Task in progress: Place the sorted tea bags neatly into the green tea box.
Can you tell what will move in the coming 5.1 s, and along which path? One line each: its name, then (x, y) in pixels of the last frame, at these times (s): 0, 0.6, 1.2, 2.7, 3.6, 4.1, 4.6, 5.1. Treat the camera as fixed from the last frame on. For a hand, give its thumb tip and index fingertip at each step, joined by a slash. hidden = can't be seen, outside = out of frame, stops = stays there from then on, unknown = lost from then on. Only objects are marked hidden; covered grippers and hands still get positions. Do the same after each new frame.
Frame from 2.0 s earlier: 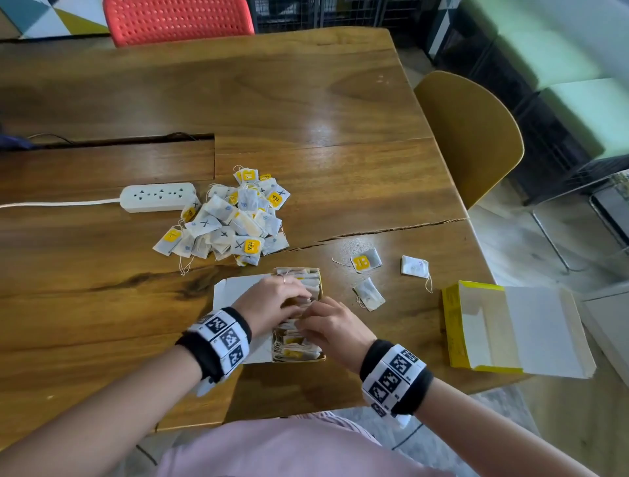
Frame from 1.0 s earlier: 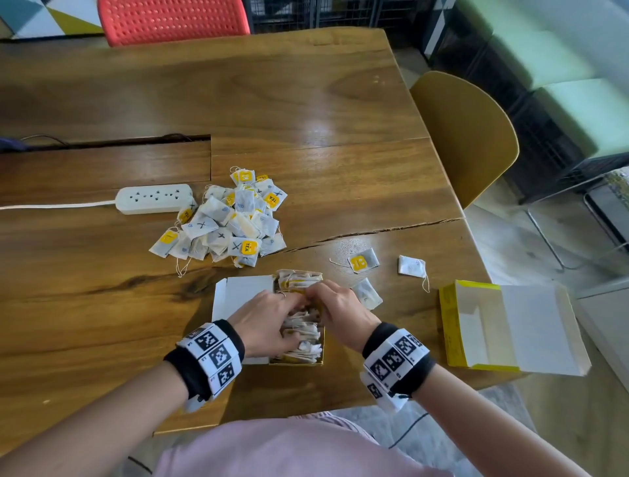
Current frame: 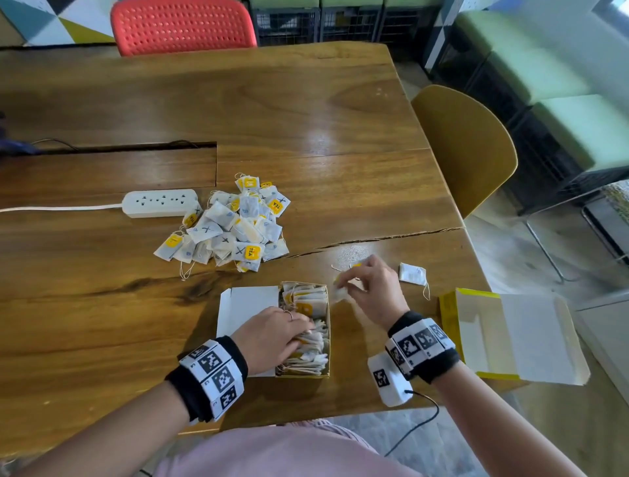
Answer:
white tea bag with string: (341, 292) (304, 313) (302, 315) hidden hidden hidden hidden hidden
tea bag with yellow tag: (361, 265) (361, 265) (361, 265) (311, 317) hidden hidden hidden hidden
white tea bag with string: (413, 274) (413, 274) (413, 274) (413, 274) (376, 273) (307, 291) (310, 310) (310, 307)
left hand: (298, 349)/(313, 329) (298, 341)/(300, 325) (308, 334)/(300, 302) (310, 332)/(306, 308) (308, 332)/(317, 324) (302, 342)/(309, 334) (307, 334)/(296, 332) (312, 317)/(308, 295)
right hand: (346, 287)/(338, 286) (318, 310)/(311, 317) (311, 320)/(311, 312) (308, 322)/(307, 318) (378, 273)/(376, 271) (311, 299)/(311, 293) (312, 315)/(311, 312) (313, 312)/(313, 303)

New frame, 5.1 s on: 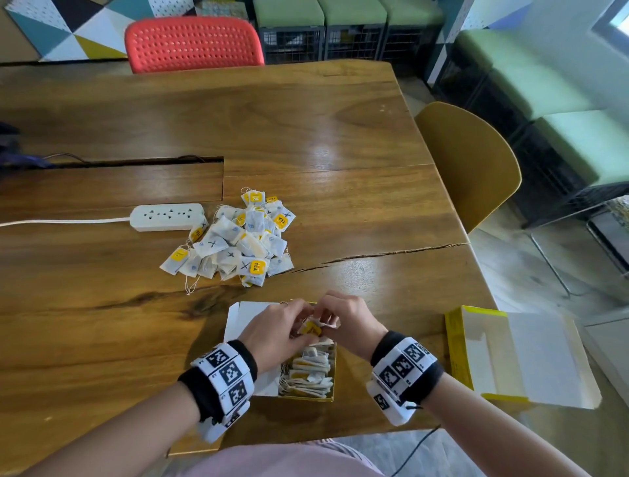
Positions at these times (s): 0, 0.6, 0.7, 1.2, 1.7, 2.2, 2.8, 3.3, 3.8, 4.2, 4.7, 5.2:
left hand: (316, 334)/(312, 312) (322, 378)/(322, 364) (319, 392)/(321, 373) (315, 393)/(313, 357) (314, 387)/(312, 383) (307, 346)/(308, 317) (323, 329)/(325, 319) (318, 332)/(325, 322) (325, 376)/(333, 341) (317, 414)/(326, 382) (292, 397)/(315, 340) (311, 378)/(319, 328)
right hand: (317, 329)/(318, 319) (314, 324)/(314, 324) (321, 319)/(321, 315) (315, 395)/(303, 382) (319, 380)/(316, 379) (312, 382)/(314, 368) (324, 342)/(326, 323) (327, 334)/(328, 331) (334, 311)/(329, 302) (333, 309)/(335, 308) (343, 334)/(336, 314) (330, 341)/(325, 335)

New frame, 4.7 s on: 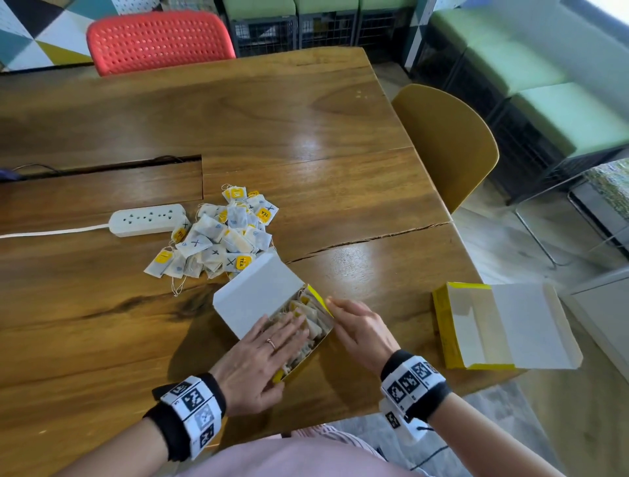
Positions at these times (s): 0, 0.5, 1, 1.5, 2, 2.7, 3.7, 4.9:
yellow Lipton box labelled Green Tea: (294, 331) (287, 338) (279, 343) (275, 346) (276, 347) (276, 350) (281, 347) (283, 345)
left hand: (287, 387)/(306, 329) (304, 366)/(309, 317) (280, 373)/(268, 332) (272, 344)/(279, 330) (275, 338)/(261, 338) (266, 355)/(272, 353) (294, 316)/(307, 303) (291, 356)/(294, 354)
right hand: (333, 320)/(325, 301) (320, 328)/(315, 323) (299, 325)/(297, 310) (295, 338)/(292, 342) (300, 344)/(300, 343) (293, 342)/(295, 341) (324, 307)/(326, 310) (287, 362)/(292, 361)

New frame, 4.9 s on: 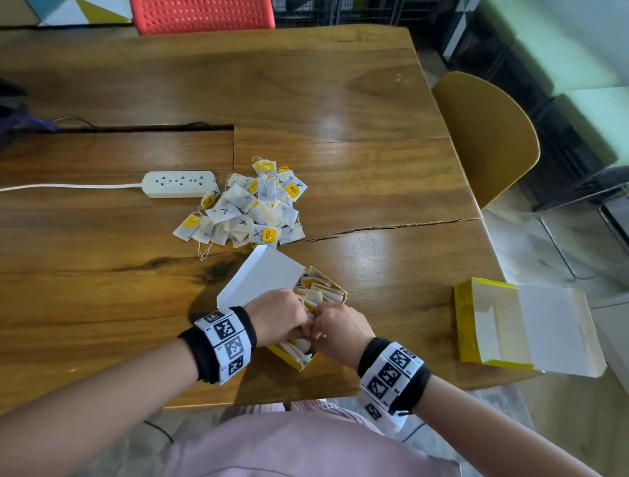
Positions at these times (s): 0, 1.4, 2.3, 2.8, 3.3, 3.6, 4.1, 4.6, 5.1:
yellow Lipton box labelled Green Tea: (303, 319) (301, 314) (298, 315) (298, 313) (297, 317) (298, 316) (294, 320) (293, 323) (289, 325)
left hand: (310, 329)/(313, 329) (270, 344)/(261, 351) (278, 336)/(271, 289) (277, 334)/(263, 264) (286, 352)/(296, 322) (285, 346)/(291, 308) (286, 347)/(301, 317) (283, 350)/(298, 327) (275, 358)/(291, 342)
right hand: (306, 335)/(310, 335) (281, 336)/(283, 343) (331, 302)/(333, 289) (334, 291)/(336, 299) (326, 313)/(324, 285) (328, 334)/(331, 276) (325, 335)/(328, 318) (325, 354)/(317, 313) (326, 370)/(311, 348)

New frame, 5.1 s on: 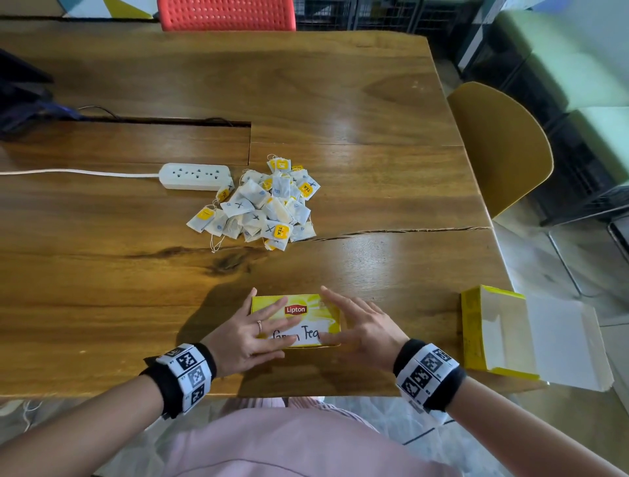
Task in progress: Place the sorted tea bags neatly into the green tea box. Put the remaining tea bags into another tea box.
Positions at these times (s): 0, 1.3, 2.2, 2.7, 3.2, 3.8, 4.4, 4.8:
yellow Lipton box labelled Green Tea: (297, 321) (295, 312) (308, 312) (399, 214) (413, 194) stops
empty yellow tea box with open lid: (501, 332) (501, 332) (501, 332) (500, 329) (461, 295) (278, 292) (263, 297) (260, 302)
beige tea bag: hidden hidden hidden hidden hidden hidden (276, 190) (296, 196)
left hand: (282, 352)/(298, 337) (275, 329)/(258, 283) (285, 358)/(309, 297) (378, 240)/(403, 237) (406, 260)/(404, 255) (264, 276)/(261, 256) (230, 266)/(229, 254) (228, 259)/(228, 244)
right hand: (332, 367)/(318, 344) (327, 330)/(331, 292) (356, 301)/(364, 288) (458, 353)/(484, 312) (441, 327)/(433, 318) (312, 235)/(303, 226) (267, 227)/(282, 202) (295, 202)/(302, 203)

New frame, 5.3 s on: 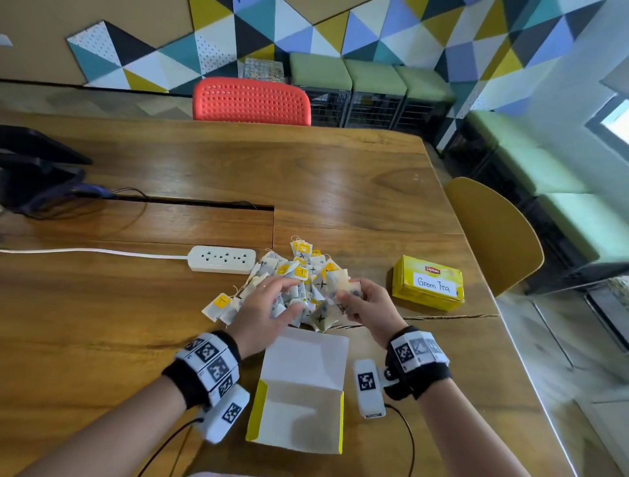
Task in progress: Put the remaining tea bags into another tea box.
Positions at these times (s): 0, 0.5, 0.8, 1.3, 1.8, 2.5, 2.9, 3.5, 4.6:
beige tea bag: (341, 282) (350, 289) (352, 283) (339, 269) (325, 282) (334, 275) (341, 266) (334, 271) (338, 281)
X-marked tea bag with yellow tag: hidden (321, 285) (315, 288) (301, 279) (309, 279) (301, 285) (302, 286) (297, 276) (291, 279)
left hand: (304, 304)/(302, 283) (326, 296)/(322, 293) (313, 295)/(311, 289) (306, 272)/(298, 292) (307, 254)/(323, 274) (299, 280)/(310, 280) (315, 272)/(310, 280) (305, 289)/(312, 281) (312, 279)/(311, 279)
right hand: (338, 293)/(340, 289) (339, 291)/(341, 288) (343, 280)/(342, 284) (337, 276)/(345, 277) (333, 285)/(321, 275) (338, 274)/(340, 275) (345, 263)/(346, 264) (332, 275)/(336, 273) (334, 278)/(337, 281)

